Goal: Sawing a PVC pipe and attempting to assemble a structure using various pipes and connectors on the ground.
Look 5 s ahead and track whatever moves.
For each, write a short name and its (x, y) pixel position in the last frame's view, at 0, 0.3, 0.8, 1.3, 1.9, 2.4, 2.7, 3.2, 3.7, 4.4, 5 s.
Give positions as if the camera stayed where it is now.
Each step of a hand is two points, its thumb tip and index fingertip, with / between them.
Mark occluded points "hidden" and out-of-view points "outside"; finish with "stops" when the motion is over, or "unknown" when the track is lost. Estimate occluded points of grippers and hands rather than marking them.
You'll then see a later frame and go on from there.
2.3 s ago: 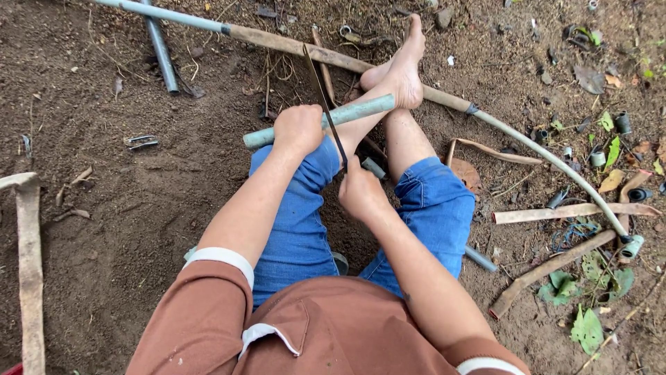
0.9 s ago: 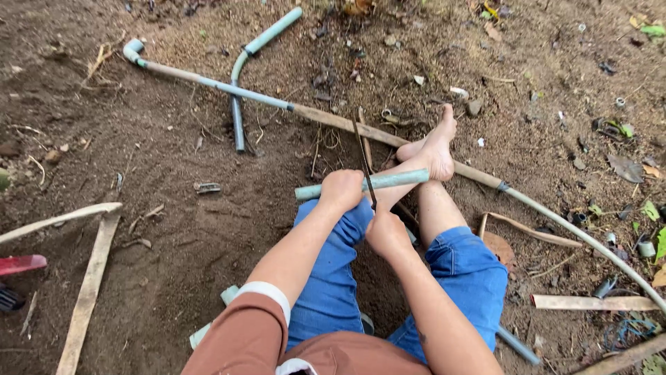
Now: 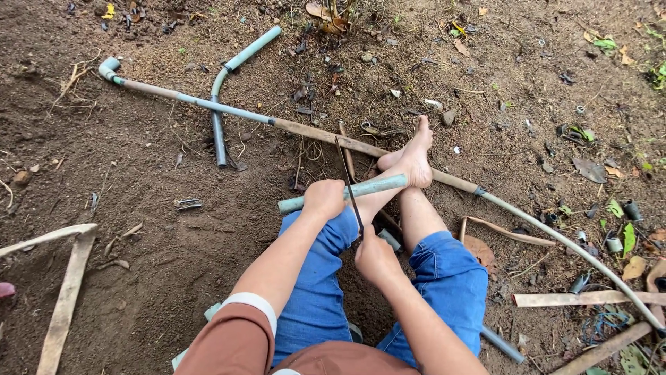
hacksaw: (350, 187) (349, 187) (349, 187) (348, 187) (348, 177) (351, 176) (349, 185) (346, 177) (344, 169) (349, 189) (348, 178)
right hand: (367, 243)/(369, 231) (366, 246)/(367, 236) (365, 245)/(369, 229) (364, 247)/(368, 230) (358, 234)/(361, 218) (358, 229)/(363, 218) (363, 243)/(366, 227) (361, 238)/(364, 226) (358, 231)/(359, 222) (367, 248)/(369, 235) (358, 235)/(362, 225)

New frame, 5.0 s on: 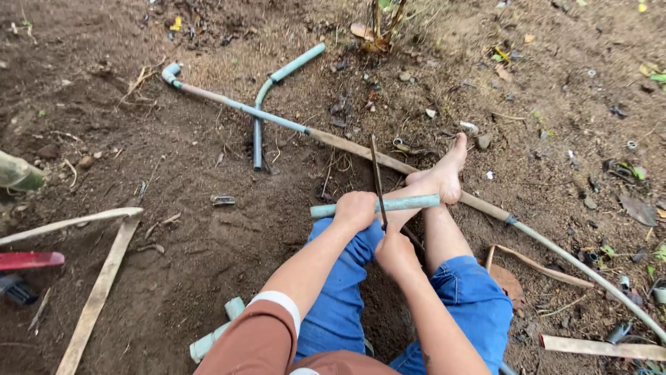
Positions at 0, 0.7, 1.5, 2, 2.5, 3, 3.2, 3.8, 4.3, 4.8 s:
hacksaw: (379, 185) (382, 197) (381, 196) (379, 201) (379, 201) (378, 202) (378, 186) (379, 197) stops
right hand: (384, 241)/(388, 233) (391, 255)/(397, 243) (390, 256)/(392, 246) (390, 261)/(394, 246) (389, 261)/(395, 247) (391, 260)/(396, 244) (386, 244)/(393, 226) (387, 257)/(391, 243) stops

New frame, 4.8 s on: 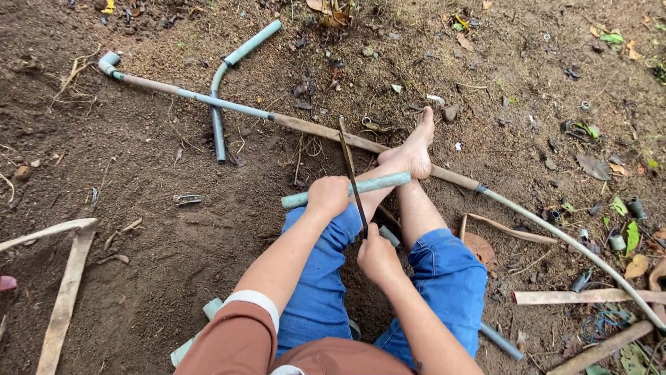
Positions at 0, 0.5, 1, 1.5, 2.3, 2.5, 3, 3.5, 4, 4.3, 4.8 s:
hacksaw: (353, 183) (354, 181) (353, 172) (352, 170) (353, 179) (349, 170) (349, 172) (349, 175) (351, 184) (349, 179) (350, 184)
right hand: (370, 241)/(374, 227) (369, 238)/(371, 228) (369, 230)/(373, 213) (366, 227)/(369, 210) (368, 240)/(374, 221) (364, 225)/(367, 208) (363, 227)/(366, 215) (363, 231)/(367, 215) (367, 244)/(373, 224) (367, 237)/(369, 220) (366, 244)/(369, 226)

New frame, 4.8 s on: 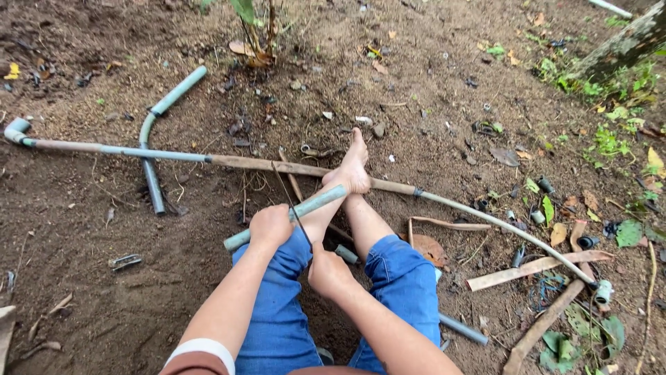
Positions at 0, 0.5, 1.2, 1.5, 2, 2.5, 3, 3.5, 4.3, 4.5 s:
right hand: (319, 261)/(319, 244) (314, 248)/(316, 232) (317, 257)/(319, 237) (318, 260)/(319, 247) (319, 261)/(320, 251) (317, 253)/(318, 242) (308, 244)/(311, 238) (309, 243)/(312, 234) (315, 246)/(315, 237) (321, 261)/(321, 247)

